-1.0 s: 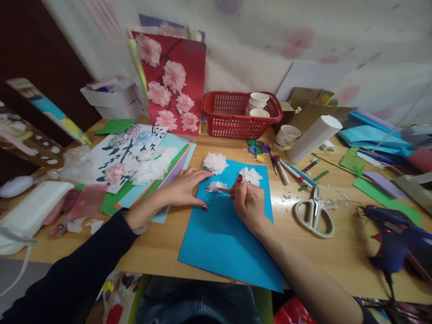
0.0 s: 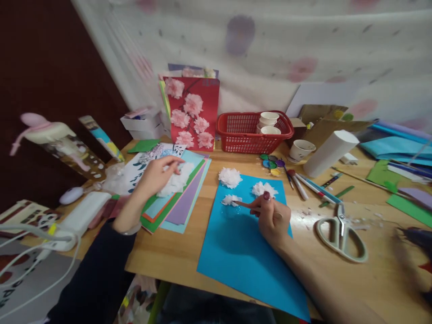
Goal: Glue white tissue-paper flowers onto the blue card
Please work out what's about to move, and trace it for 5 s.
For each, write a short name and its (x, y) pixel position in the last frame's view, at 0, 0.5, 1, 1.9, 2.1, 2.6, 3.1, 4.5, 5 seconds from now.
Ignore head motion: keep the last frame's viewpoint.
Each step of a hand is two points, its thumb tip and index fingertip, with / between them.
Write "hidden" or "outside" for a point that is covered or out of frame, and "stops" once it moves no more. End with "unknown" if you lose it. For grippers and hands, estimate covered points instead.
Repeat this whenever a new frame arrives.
small white tissue-paper piece: hidden hidden (193, 187) (232, 202) hidden hidden hidden hidden hidden
left hand: (178, 164)/(183, 164) (184, 181)/(183, 178) (196, 184)/(194, 188) (231, 199)/(233, 202) (227, 209)/(231, 193) (224, 216)/(228, 187) (224, 217)/(227, 187) (207, 222)/(210, 216) (216, 236)/(222, 233)
right hand: (264, 195)/(247, 208) (272, 198)/(251, 210) (278, 199)/(254, 216) (257, 200)/(244, 213) (253, 201)/(243, 213) (253, 202)/(243, 214) (270, 203)/(251, 217) (256, 198)/(244, 213) (270, 190)/(251, 208)

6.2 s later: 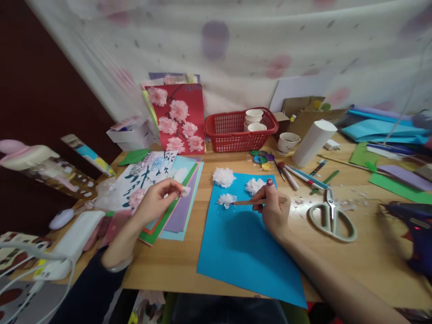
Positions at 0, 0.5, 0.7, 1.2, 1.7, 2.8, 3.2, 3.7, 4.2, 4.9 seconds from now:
brown wooden pencil: (258, 202) (250, 205) (253, 203) (247, 205) (236, 213) (238, 213) (237, 213) (250, 214) stops
small white tissue-paper piece: (185, 191) (215, 200) (221, 205) (226, 200) hidden hidden hidden hidden hidden hidden
left hand: (180, 191)/(181, 192) (213, 198)/(215, 197) (220, 201)/(222, 195) (222, 199)/(227, 192) (223, 220)/(226, 188) (224, 222)/(224, 189) (223, 221)/(225, 190) (218, 209)/(222, 188) (178, 176)/(179, 170) (176, 170)/(174, 158)
right hand: (269, 180)/(252, 203) (254, 189)/(242, 208) (259, 187)/(245, 206) (252, 193)/(241, 209) (231, 214)/(233, 225) (242, 205)/(236, 217) (234, 209)/(233, 221) (259, 201)/(245, 217) (256, 202)/(245, 219) (254, 206)/(245, 220)

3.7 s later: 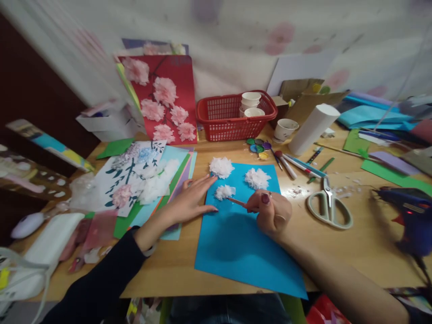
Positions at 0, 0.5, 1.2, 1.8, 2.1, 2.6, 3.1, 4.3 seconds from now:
brown wooden pencil: (252, 209) (251, 209) (252, 211) (265, 208) (264, 202) (267, 193) (263, 193) (257, 196)
small white tissue-paper piece: hidden hidden hidden (222, 203) (224, 195) (236, 197) hidden hidden
left hand: (215, 203)/(218, 179) (168, 169)/(169, 161) (166, 162)/(162, 148) (221, 200)/(217, 183) (224, 193)/(219, 178) (236, 193)/(228, 181) (227, 208)/(226, 182) (218, 236)/(220, 183)
right hand: (263, 195)/(245, 212) (260, 197)/(246, 214) (259, 201)/(247, 216) (274, 184)/(258, 213) (278, 179)/(257, 207) (282, 169)/(261, 196) (272, 172)/(254, 198) (266, 178)/(249, 199)

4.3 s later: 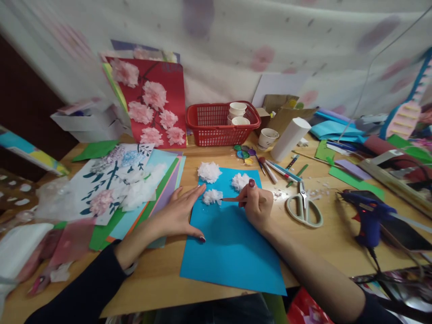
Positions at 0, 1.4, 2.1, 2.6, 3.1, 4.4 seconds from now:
brown wooden pencil: (243, 200) (247, 191) (249, 190) (247, 195) (246, 197) (250, 195)
small white tissue-paper piece: hidden hidden hidden (188, 184) (206, 201) (221, 199)
left hand: (206, 241)/(209, 187) (185, 190)/(188, 182) (156, 174)/(157, 159) (186, 185)/(181, 170) (206, 200)/(200, 187) (221, 205)/(223, 182)
right hand: (250, 183)/(235, 203) (261, 169)/(248, 188) (261, 167)/(249, 187) (259, 169)/(246, 194) (256, 172)/(242, 199) (264, 169)/(247, 195)

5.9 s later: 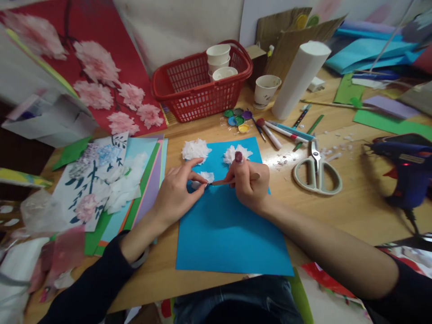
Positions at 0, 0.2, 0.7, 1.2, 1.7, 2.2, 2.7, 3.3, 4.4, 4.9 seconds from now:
brown wooden pencil: (234, 181) (229, 185) (230, 184) (221, 187) (240, 177) (239, 179) (235, 182) (234, 185) (228, 182) (231, 182)
small white tissue-paper piece: hidden hidden hidden hidden hidden hidden (159, 160) (193, 186) (203, 204) (206, 184)
left hand: (203, 184)/(204, 161) (203, 182)/(203, 160) (199, 218)/(191, 166) (201, 218)/(195, 168) (132, 163)/(119, 141) (131, 166)/(118, 146) (152, 170)/(141, 151) (187, 187)/(178, 169) (203, 206)/(199, 174) (203, 185)/(199, 160)
right hand: (236, 156)/(225, 186) (228, 166)/(224, 190) (234, 164)/(224, 189) (224, 169)/(221, 193) (252, 147)/(235, 179) (247, 149)/(234, 182) (243, 151)/(232, 187) (244, 154)/(230, 189) (234, 141)/(229, 181) (240, 150)/(228, 185)

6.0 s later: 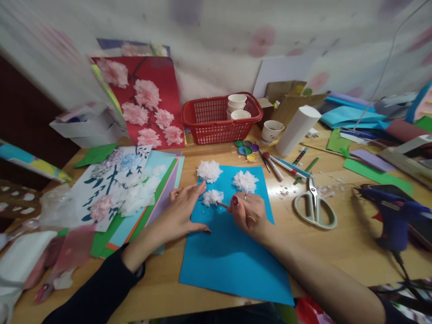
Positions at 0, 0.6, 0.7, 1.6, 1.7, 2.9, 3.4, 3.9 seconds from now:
brown wooden pencil: (233, 210) (252, 189) (252, 190) (247, 193) (247, 194) (247, 203) (236, 209) (222, 219)
left hand: (210, 229)/(208, 185) (159, 170)/(160, 159) (146, 166)/(144, 151) (156, 167)/(152, 168) (152, 165)/(150, 167) (214, 198)/(218, 188) (212, 216)/(212, 184) (210, 222)/(211, 185)
right hand: (237, 200)/(231, 216) (271, 162)/(252, 189) (269, 163)/(252, 190) (262, 165)/(246, 194) (261, 165)/(245, 194) (259, 183)/(239, 208) (239, 199)/(232, 216) (209, 237)/(222, 239)

